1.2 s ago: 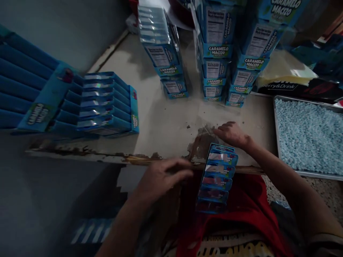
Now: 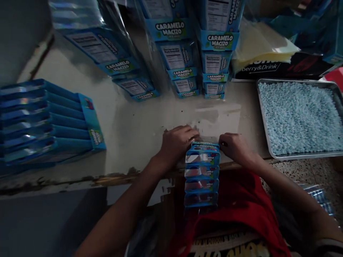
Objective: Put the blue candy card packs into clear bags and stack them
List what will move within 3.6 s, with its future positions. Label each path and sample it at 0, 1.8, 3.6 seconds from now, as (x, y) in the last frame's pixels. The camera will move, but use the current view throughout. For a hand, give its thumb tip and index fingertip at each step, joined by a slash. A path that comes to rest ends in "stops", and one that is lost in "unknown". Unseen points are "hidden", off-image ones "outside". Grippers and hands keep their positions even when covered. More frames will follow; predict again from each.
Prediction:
blue candy card pack: (202, 176) (194, 175) (192, 160)
clear plastic bag: (215, 123) (189, 119) (189, 161)
left hand: (198, 135)/(198, 137) (170, 158)/(172, 159) (203, 199)/(188, 184)
right hand: (220, 143)/(221, 146) (210, 162)/(209, 167) (217, 193)/(210, 172)

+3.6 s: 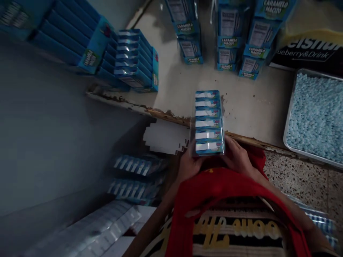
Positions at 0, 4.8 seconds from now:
blue candy card pack: (208, 123) outside
clear plastic bag: (207, 120) outside
left hand: (207, 154)/(199, 140) (208, 151)/(211, 148)
right hand: (219, 154)/(220, 133) (234, 111)/(236, 109)

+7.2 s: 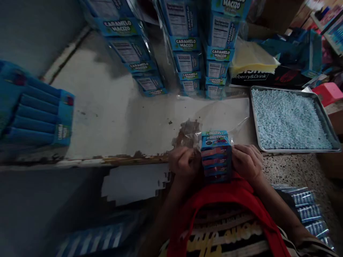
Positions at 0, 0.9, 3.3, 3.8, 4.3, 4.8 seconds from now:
blue candy card pack: (216, 156) (212, 156) (210, 145) (212, 144) (209, 139) (204, 134)
clear plastic bag: (213, 120) (208, 119) (207, 136) (208, 136) (206, 134) (202, 132)
left hand: (196, 151)/(192, 150) (197, 149)/(199, 145) (199, 172)/(195, 153) (214, 173)/(194, 143) (213, 169)/(190, 143) (203, 162)/(176, 149)
right hand: (232, 151)/(230, 152) (230, 143)/(229, 146) (232, 162)/(226, 146) (223, 174)/(224, 141) unknown

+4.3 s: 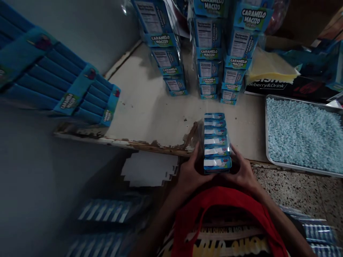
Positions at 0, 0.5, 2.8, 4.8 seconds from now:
blue candy card pack: (217, 141) (213, 136) outside outside
clear plastic bag: (214, 136) (211, 134) outside outside
left hand: (215, 171)/(198, 142) (208, 163)/(186, 145) outside (195, 162)/(158, 147)

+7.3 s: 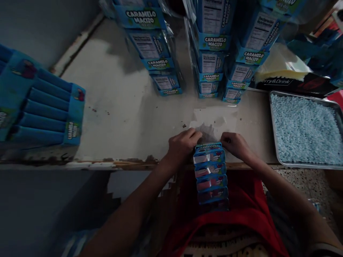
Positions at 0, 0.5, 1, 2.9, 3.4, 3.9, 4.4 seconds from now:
blue candy card pack: (211, 176) (211, 176) (209, 176) (227, 153) (230, 153) (230, 155) (219, 171)
clear plastic bag: (215, 124) (212, 115) (207, 123) (198, 114) (193, 117) (202, 115) (209, 120)
left hand: (196, 137)/(198, 138) (192, 147)/(195, 145) (186, 154)/(189, 153) (196, 147)/(202, 140) (200, 148)/(206, 142) (197, 154)/(201, 150) (195, 156)/(197, 155)
right hand: (222, 144)/(222, 146) (222, 142)/(220, 146) (221, 139)/(215, 142) unknown

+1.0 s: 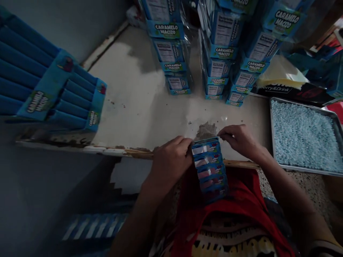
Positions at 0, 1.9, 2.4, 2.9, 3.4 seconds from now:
blue candy card pack: (210, 169) (227, 150) (230, 151) (230, 152) (219, 166)
clear plastic bag: (212, 120) (204, 111) (200, 114) (207, 113) (213, 119)
left hand: (191, 146)/(193, 145) (200, 141)/(205, 136) (202, 144)/(208, 139) (199, 148)/(204, 145) (198, 150)/(200, 149)

